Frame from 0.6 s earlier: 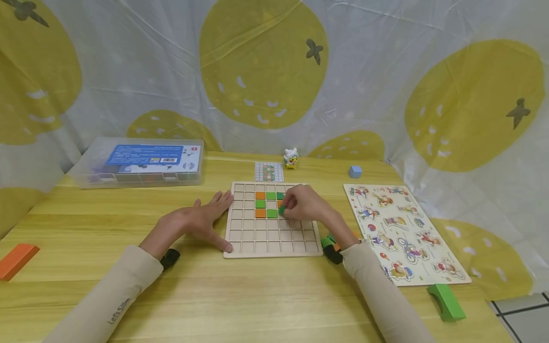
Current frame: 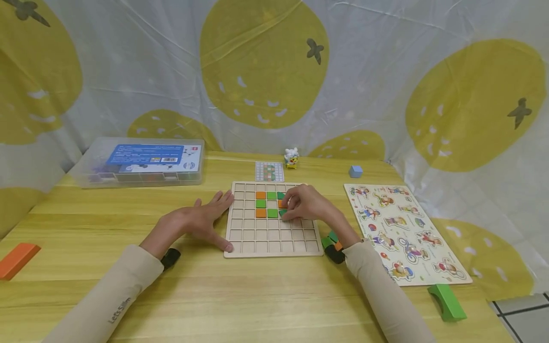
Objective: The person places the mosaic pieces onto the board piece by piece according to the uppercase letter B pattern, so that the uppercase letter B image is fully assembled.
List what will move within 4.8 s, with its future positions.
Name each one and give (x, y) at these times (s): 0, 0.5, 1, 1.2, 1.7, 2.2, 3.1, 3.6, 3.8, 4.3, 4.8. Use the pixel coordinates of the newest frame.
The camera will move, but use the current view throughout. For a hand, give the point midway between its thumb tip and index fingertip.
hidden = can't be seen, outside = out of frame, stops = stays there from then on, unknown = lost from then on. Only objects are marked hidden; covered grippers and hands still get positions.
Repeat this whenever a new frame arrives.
light green square tile: hidden hidden (317, 205) (317, 205) (317, 205) (317, 205) (324, 207) (280, 215) (265, 221) (261, 224) (261, 223)
right hand: (278, 213) (280, 210) (314, 219) (326, 228) (323, 214) (312, 207) (318, 214) (276, 212) (257, 218) stops

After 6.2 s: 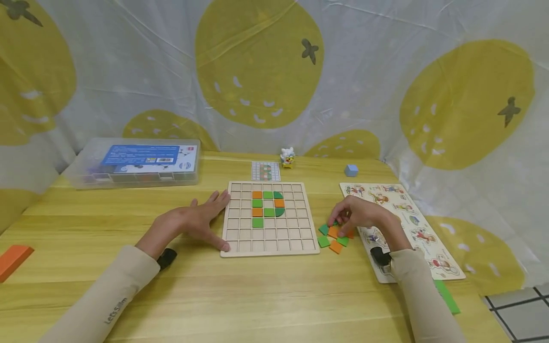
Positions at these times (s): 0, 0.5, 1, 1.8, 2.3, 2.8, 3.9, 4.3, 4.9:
orange square tile: (334, 232) (334, 235) (334, 231) (270, 222) stops
dark green quarter-circle tile: (330, 223) (330, 223) (330, 223) (330, 223) (330, 223) (330, 223) (315, 215) (283, 219) (280, 222)
right hand: (329, 232) (327, 235) (327, 232) (264, 220) (266, 219) (306, 218) (311, 218) (279, 224) (277, 225)

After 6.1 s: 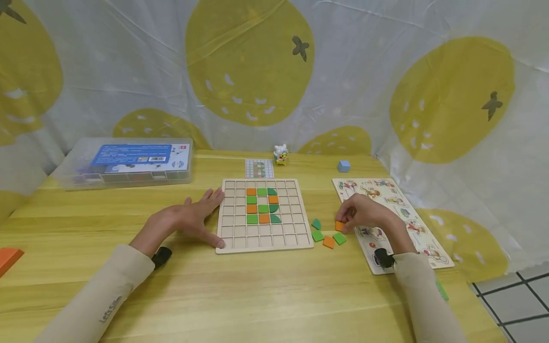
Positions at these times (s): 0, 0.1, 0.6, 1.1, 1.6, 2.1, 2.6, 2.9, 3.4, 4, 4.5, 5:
orange square tile: (340, 226) (340, 225) (332, 222) (256, 227) (252, 230) stops
light green square tile: (317, 235) (317, 235) (317, 235) (317, 235) (317, 235) (317, 235) (317, 235) (318, 236) (315, 232) (277, 229) stops
right hand: (335, 228) (335, 228) (325, 223) (250, 224) (247, 227) (260, 220) (312, 234) (312, 237) (310, 233) (272, 226) (272, 227) (325, 233)

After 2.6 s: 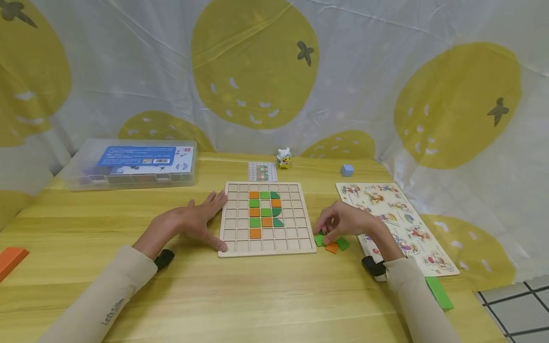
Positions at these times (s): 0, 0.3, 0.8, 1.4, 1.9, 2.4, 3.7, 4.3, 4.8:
light green square tile: (320, 240) (320, 240) (318, 236) (280, 232) stops
light green square tile: (342, 244) (342, 244) (342, 244) (342, 244) (342, 244) (342, 244) (343, 246) (343, 245) (312, 237)
right hand: (314, 239) (315, 241) (313, 237) (275, 229) (275, 231) (328, 237) (340, 247) (340, 247) (307, 236)

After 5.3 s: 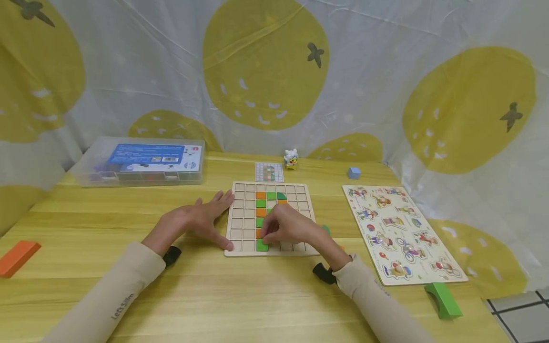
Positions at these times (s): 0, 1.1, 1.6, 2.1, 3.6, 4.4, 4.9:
orange square tile: (339, 250) (339, 250) (337, 249) (303, 246) (275, 246) stops
dark green quarter-circle tile: (326, 230) (326, 230) (326, 230) (326, 230) (326, 229) (306, 235) (287, 245)
right hand: (257, 243) (294, 237) (332, 250) (298, 243) (321, 232) (302, 233) (281, 243)

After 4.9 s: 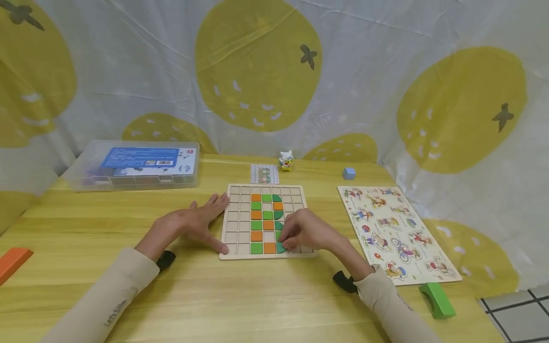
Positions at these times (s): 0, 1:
right hand: (275, 245) (268, 205)

